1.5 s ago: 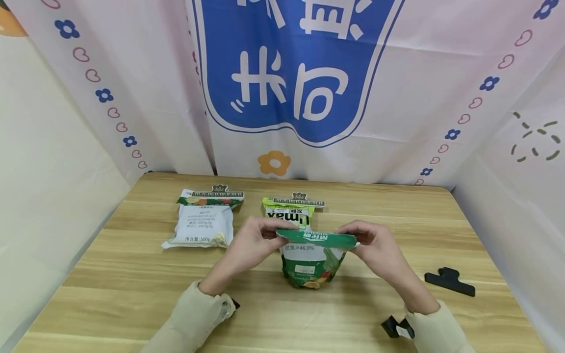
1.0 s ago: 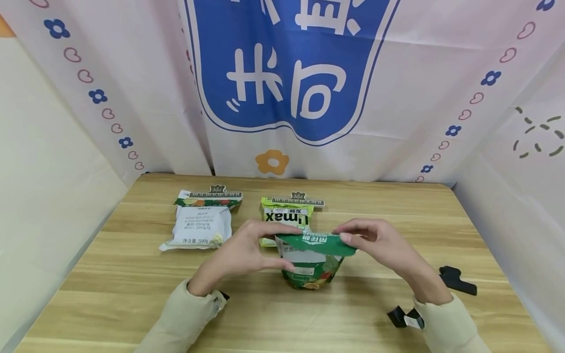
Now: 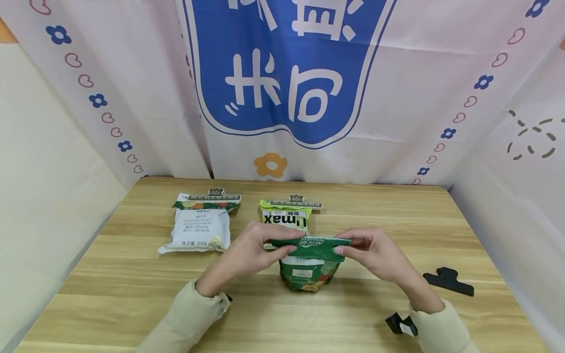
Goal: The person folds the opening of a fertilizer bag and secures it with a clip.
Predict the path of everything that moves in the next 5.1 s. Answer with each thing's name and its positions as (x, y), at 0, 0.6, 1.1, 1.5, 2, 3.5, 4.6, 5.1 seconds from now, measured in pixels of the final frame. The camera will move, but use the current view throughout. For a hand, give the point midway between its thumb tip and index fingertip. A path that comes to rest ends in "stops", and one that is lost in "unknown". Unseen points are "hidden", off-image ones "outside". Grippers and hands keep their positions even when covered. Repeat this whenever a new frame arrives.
black bag clip: (448, 281) (448, 281) (448, 281) (448, 281) (448, 281) (444, 283) (423, 252) (415, 245)
left hand: (292, 242) (285, 248) (282, 251) stops
right hand: (326, 247) (326, 245) (330, 242) (365, 237) (417, 247) (429, 276) (410, 248) (405, 243)

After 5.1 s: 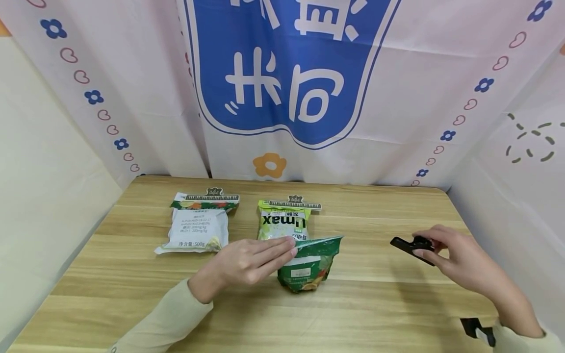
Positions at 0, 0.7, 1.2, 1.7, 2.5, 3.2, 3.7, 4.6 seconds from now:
black bag clip: (417, 248) (403, 242) (388, 238) (379, 237) (367, 240) (344, 242) (334, 243) (321, 244)
right hand: (405, 245) (390, 240) (378, 237) (371, 239) (359, 242) (339, 247) (330, 249) (318, 251)

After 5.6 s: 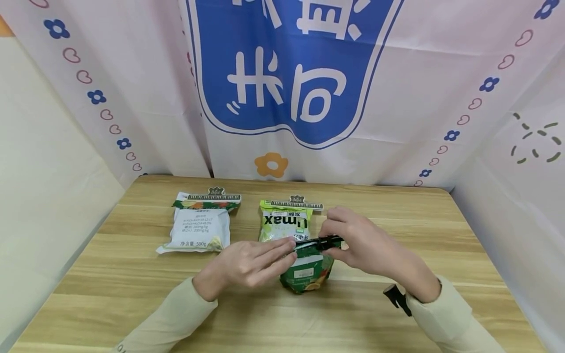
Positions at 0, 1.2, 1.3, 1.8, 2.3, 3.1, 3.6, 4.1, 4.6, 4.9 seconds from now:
green fertilizer bag: (307, 266) (306, 264) (307, 264) (306, 263) (311, 255) (341, 240) (352, 234) (357, 234) stops
black bag clip: (321, 242) (319, 236) (319, 235) (319, 234) (324, 221) (353, 205) (362, 200) (367, 203) (368, 207) (367, 209)
left hand: (284, 256) (285, 239) (284, 240) (287, 258) (286, 244) (313, 221) (323, 218) (332, 217) (336, 223) (339, 226)
right hand: (315, 249) (311, 259) (310, 260) (310, 262) (315, 258) (351, 238) (364, 231) (369, 232) stops

